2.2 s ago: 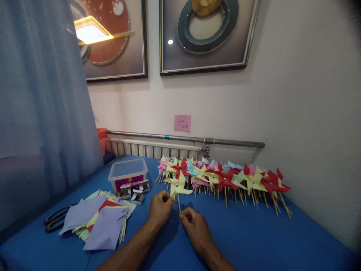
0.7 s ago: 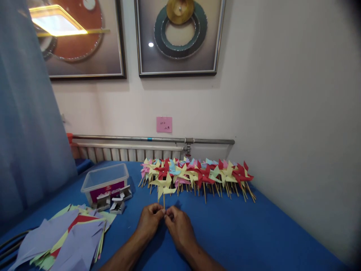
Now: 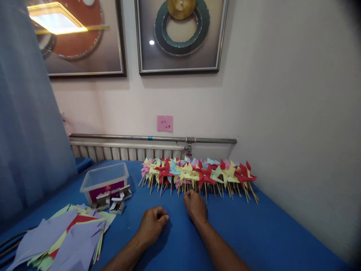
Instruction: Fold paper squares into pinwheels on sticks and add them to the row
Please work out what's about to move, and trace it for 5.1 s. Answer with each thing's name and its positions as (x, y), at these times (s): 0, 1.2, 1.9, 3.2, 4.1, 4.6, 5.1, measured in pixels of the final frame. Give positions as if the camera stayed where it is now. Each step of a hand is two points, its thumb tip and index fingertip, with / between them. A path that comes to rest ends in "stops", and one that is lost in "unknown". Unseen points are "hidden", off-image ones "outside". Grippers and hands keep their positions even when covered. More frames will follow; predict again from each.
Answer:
purple pinwheel paper square: (78, 246) (78, 246) (78, 246) (83, 240) (64, 234) (133, 216) (173, 209)
left hand: (167, 216)/(166, 220) (168, 217)/(167, 221) (160, 221)/(161, 222) (77, 254)/(79, 241) (64, 233)/(72, 229) (121, 210)/(126, 207) (163, 190)/(165, 201)
right hand: (186, 194)/(184, 196) (185, 194)/(184, 197) (164, 212)/(166, 221) (157, 224)/(161, 235) (157, 223)/(160, 234) (152, 222)/(150, 220) (174, 202)/(170, 201)

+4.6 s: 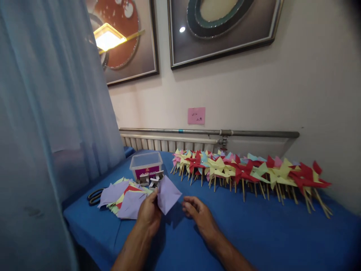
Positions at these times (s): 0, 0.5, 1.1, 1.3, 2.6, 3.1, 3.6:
purple pinwheel paper square: (168, 194) (204, 197) (201, 197) (202, 198) stops
left hand: (159, 187)/(163, 186) (194, 178)/(197, 189) (195, 186)/(191, 187) (195, 188)/(193, 188) (198, 195)/(195, 196) (199, 193)/(194, 197) (200, 195)/(194, 199)
right hand: (185, 202)/(183, 201) (205, 191)/(201, 190) (199, 193)/(197, 192) (199, 194)/(198, 193) unknown

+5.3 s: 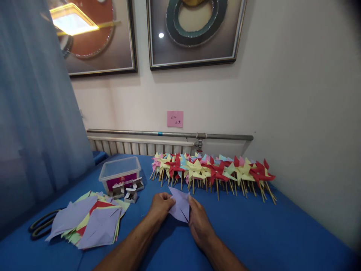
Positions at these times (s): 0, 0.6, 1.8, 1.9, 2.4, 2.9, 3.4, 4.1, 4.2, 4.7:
purple pinwheel paper square: (180, 205) (180, 208) (176, 200) (174, 199) (178, 204) (179, 205) (179, 207) (172, 196) (174, 196) (175, 196)
left hand: (178, 199)/(172, 202) (178, 202)/(174, 204) (173, 197)/(169, 198) (172, 196)/(167, 197) (178, 201)/(173, 202) (181, 202)/(175, 203) (181, 202)/(174, 204) (174, 197)/(170, 197) (175, 197)/(172, 198) (175, 198)/(171, 201)
right hand: (187, 193)/(180, 196) (180, 198)/(181, 199) (184, 195)/(180, 196) (181, 198)/(178, 193) (179, 200)/(180, 197) (178, 200)/(182, 198) (179, 201)/(182, 197) (176, 204)/(174, 207) (178, 201)/(177, 207) (179, 201)/(180, 209)

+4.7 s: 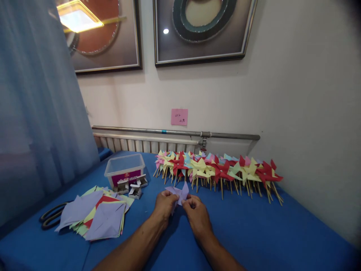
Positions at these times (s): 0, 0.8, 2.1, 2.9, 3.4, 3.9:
purple pinwheel paper square: (179, 193) (179, 193) (183, 201) (186, 197) stops
left hand: (179, 196)/(175, 199) (179, 195)/(175, 198) (185, 199)/(179, 202) (135, 190)/(135, 193) (136, 191)/(138, 194) (136, 184)/(136, 188)
right hand: (183, 199)/(184, 207) (182, 201)/(180, 207) (182, 198)/(180, 199) (188, 196)/(187, 199) (186, 196)/(184, 199) (186, 197)/(184, 198)

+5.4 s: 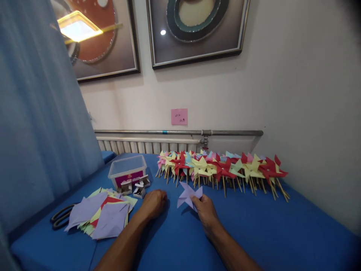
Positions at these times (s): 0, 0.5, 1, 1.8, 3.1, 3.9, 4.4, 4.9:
purple pinwheel paper square: (189, 196) (188, 196) (186, 197) (185, 198) (184, 199) (181, 204) (186, 199) (191, 195)
small metal pin: hidden hidden hidden hidden (183, 199) (181, 203) (185, 199) (191, 194)
left hand: (163, 200)/(166, 202) (180, 197)/(181, 197) (183, 198)/(183, 200) (181, 198)/(182, 200) (171, 188)/(171, 189) unknown

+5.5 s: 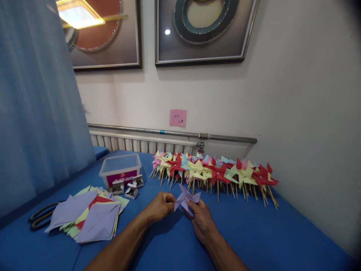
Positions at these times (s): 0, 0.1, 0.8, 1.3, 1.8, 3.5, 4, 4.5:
purple pinwheel paper square: (186, 199) (186, 199) (186, 199) (186, 199) (188, 200) (197, 193) (195, 194) hidden
thin wooden stick: (176, 201) (176, 202) (176, 202) (175, 202) hidden (185, 203) stops
left hand: (179, 205)/(175, 207) (181, 206)/(175, 207) (177, 206)/(175, 207) (176, 207)/(174, 208) (178, 208)/(175, 210) (177, 209)/(178, 211) (177, 212)/(179, 215) (177, 212)/(178, 215)
right hand: (185, 197)/(187, 197) (184, 197)/(187, 198) (184, 197)/(187, 198) (184, 197)/(187, 198) (185, 197)/(188, 197) (195, 192)/(198, 191) (193, 192)/(196, 190) unknown

